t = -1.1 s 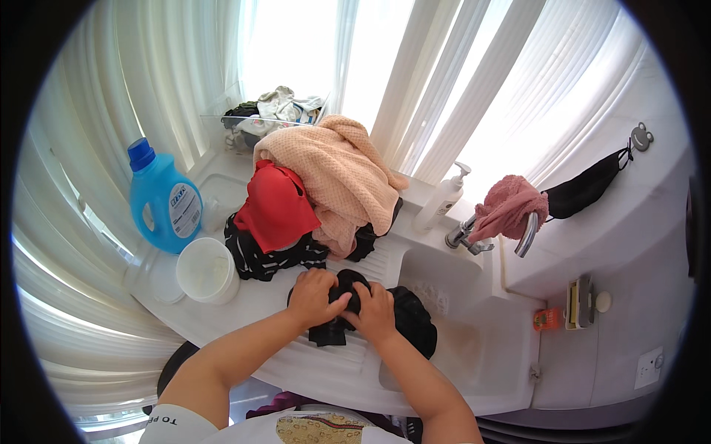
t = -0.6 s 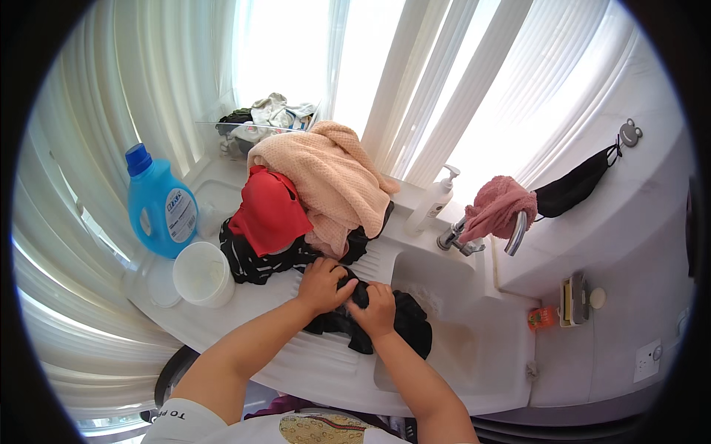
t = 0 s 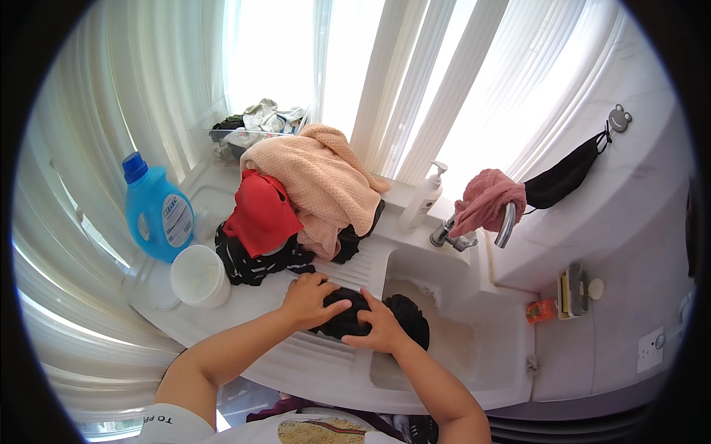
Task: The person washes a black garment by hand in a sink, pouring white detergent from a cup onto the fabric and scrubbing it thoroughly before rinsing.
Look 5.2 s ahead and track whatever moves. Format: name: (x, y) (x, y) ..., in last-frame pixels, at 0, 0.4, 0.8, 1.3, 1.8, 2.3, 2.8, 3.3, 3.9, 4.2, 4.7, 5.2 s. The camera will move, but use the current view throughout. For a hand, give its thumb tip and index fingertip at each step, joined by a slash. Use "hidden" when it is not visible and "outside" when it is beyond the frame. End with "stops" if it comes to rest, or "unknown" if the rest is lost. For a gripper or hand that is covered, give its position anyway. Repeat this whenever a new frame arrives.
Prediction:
black garment: (363, 314) (365, 303) (372, 314) (371, 313) (368, 313) (369, 313) (377, 315) (383, 310) (354, 316) (338, 325) (325, 311) (336, 325)
left hand: (344, 309)/(335, 288) (342, 271)/(328, 258) (343, 294)/(332, 291) (336, 275)/(331, 274) (337, 280)/(332, 275) (333, 283)/(328, 275) (341, 289)/(335, 284) (354, 314)/(346, 287) (318, 295)/(308, 251) (289, 307)/(287, 298) (291, 299)/(285, 262) (340, 289)/(329, 287)
right hand: (348, 335)/(361, 323) (344, 291)/(359, 269) (332, 320)/(347, 294) (329, 316)/(338, 288) (338, 305)/(348, 278) (329, 308)/(345, 286) (331, 319)/(352, 283) (397, 322)/(411, 314) (347, 307)/(357, 249) (366, 327)/(373, 307) (350, 279)/(361, 271) (351, 283)/(359, 285)

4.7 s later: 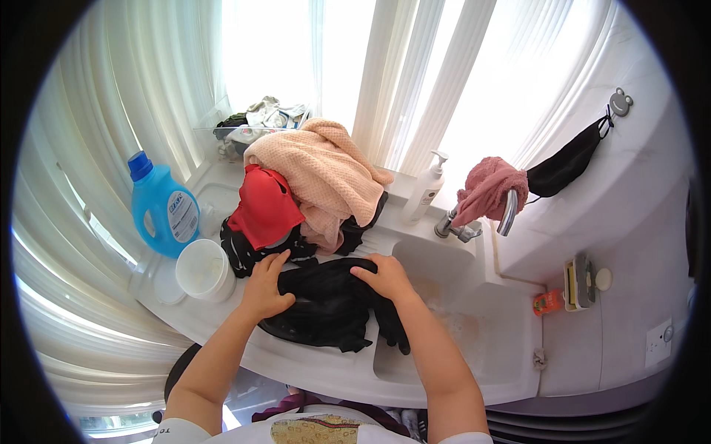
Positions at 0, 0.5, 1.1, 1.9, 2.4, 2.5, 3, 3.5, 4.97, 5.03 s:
black garment: (328, 303) (340, 317) (340, 313) (341, 305) (339, 304) (341, 285) (344, 303) (400, 314) (426, 315) (425, 314)
left hand: (293, 292)/(287, 256) (343, 281)/(332, 280) (336, 269)/(327, 265) (334, 296)/(325, 271) (338, 310)/(320, 306) (342, 268)/(327, 260) (357, 284)/(340, 283) (397, 297)/(388, 286) (415, 280)/(413, 269) (411, 277)/(409, 261)
right hand: (351, 270)/(363, 262) (353, 274)/(361, 277) (343, 282)/(358, 276) (359, 305)/(382, 275) (338, 314)/(351, 302) (346, 267)/(363, 256) (349, 294)/(363, 279) (435, 327)/(443, 305) (429, 320)/(438, 301) (429, 324)/(439, 304)

